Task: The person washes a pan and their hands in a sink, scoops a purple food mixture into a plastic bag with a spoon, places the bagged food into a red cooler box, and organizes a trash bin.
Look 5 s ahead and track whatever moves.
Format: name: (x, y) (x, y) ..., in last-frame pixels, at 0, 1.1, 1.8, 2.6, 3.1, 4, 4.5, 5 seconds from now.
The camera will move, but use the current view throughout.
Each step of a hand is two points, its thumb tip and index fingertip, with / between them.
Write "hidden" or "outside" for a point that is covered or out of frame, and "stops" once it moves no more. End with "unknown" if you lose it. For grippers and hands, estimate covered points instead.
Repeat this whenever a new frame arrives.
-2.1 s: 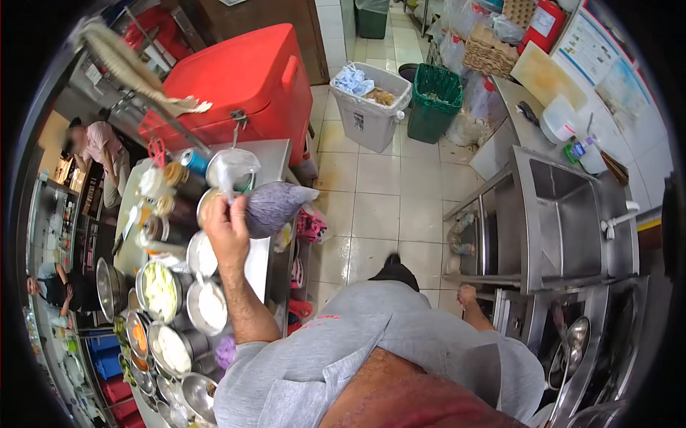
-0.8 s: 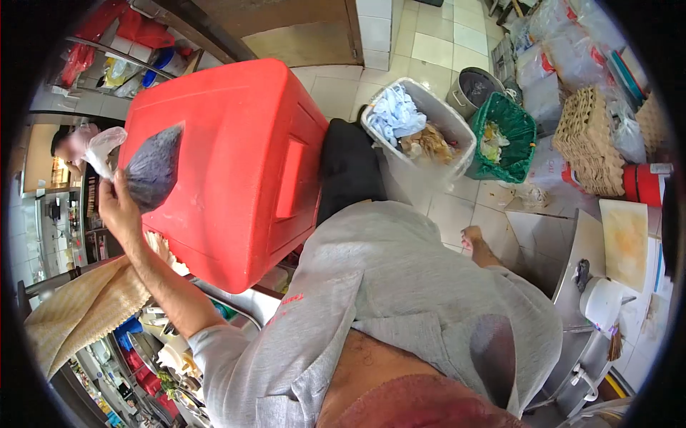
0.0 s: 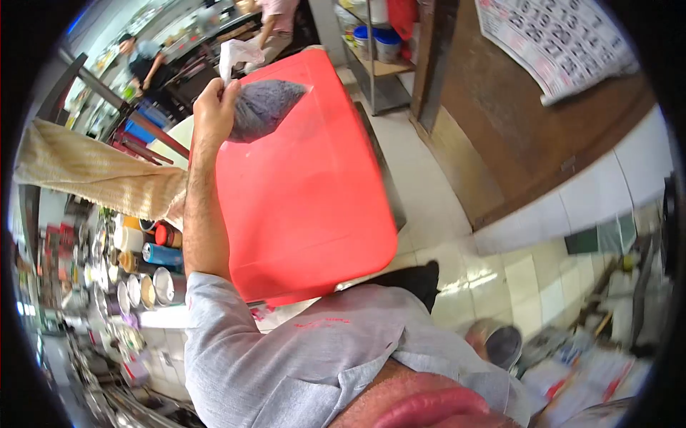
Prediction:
plastic bag of purple food: (260, 108) (292, 28) (231, 36) (187, 59) (151, 88) (118, 112) (123, 110) (127, 96)
left hand: (239, 82)/(229, 94) (268, 11)/(262, 23) (216, 30)/(214, 39) (179, 62)/(179, 62) (146, 92)/(145, 93) (114, 111)/(114, 111) (104, 112)/(103, 112) (113, 86)/(113, 86)
right hand: (472, 317)/(472, 321) (467, 143)/(470, 148) (371, 66)/(373, 68) (179, 60)/(178, 62) (143, 90)/(141, 91) (115, 115)/(118, 117) (122, 107)/(125, 108) (126, 93)/(129, 95)

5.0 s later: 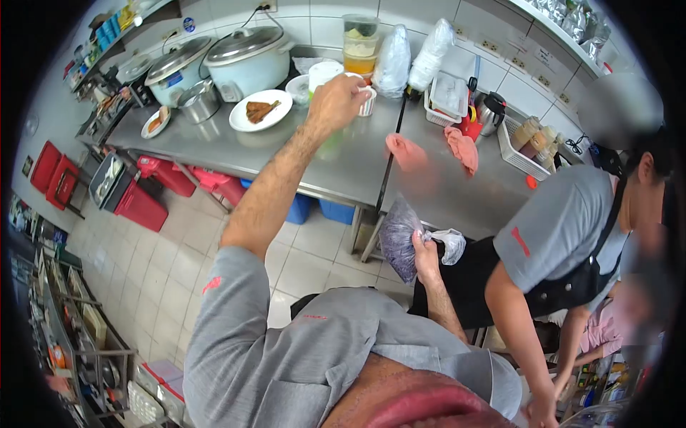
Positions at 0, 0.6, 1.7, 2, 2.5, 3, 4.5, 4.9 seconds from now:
plastic bag of purple food: (402, 239) (406, 209) (363, 202) (358, 242) (347, 414) outside hidden hidden
clear plastic bag: hidden hidden outside (370, 10) (418, 402) outside hidden hidden
left hand: (367, 96)/(362, 86) (401, 25)/(399, 17) outside outside (544, 371)/(535, 374) outside unknown
right hand: (415, 232)/(407, 235) (420, 208)/(411, 216) (370, 203)/(369, 217) (366, 249)/(365, 256) outside/(365, 425) outside unknown

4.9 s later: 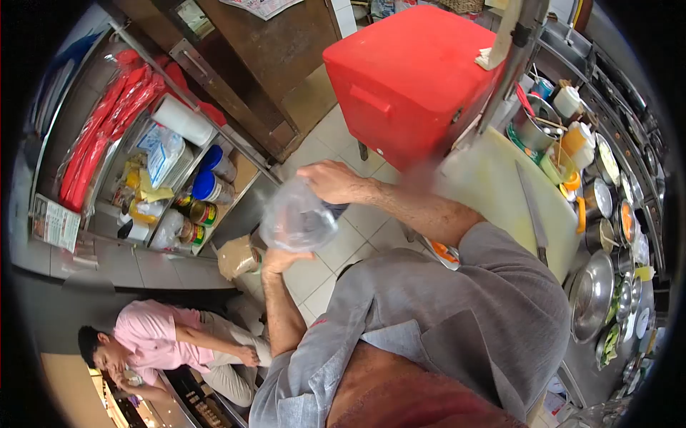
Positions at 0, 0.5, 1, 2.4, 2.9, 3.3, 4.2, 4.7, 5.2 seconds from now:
plastic bag of purple food: (327, 211) (278, 129) (261, 97) (427, 33) (413, 35) hidden hidden hidden hidden
clear plastic bag: (297, 216) (241, 119) (229, 89) (429, 10) (422, 25) hidden hidden hidden hidden
red cooler lid: (416, 59) (416, 59) (414, 53) (488, 59) (444, 59) (429, 70) (446, 71) stops
left hand: (312, 240)/(295, 198) (264, 117)/(265, 118) (247, 84)/(247, 86) (427, 17)/(426, 15) (416, 30)/(425, 26) (377, 1)/(384, 1) outside outside outside
right hand: (312, 185)/(304, 183) (305, 88)/(309, 90) (341, 60)/(339, 66) (359, 15)/(370, 12) (352, 29)/(369, 31) (339, 52)/(337, 57) outside outside outside

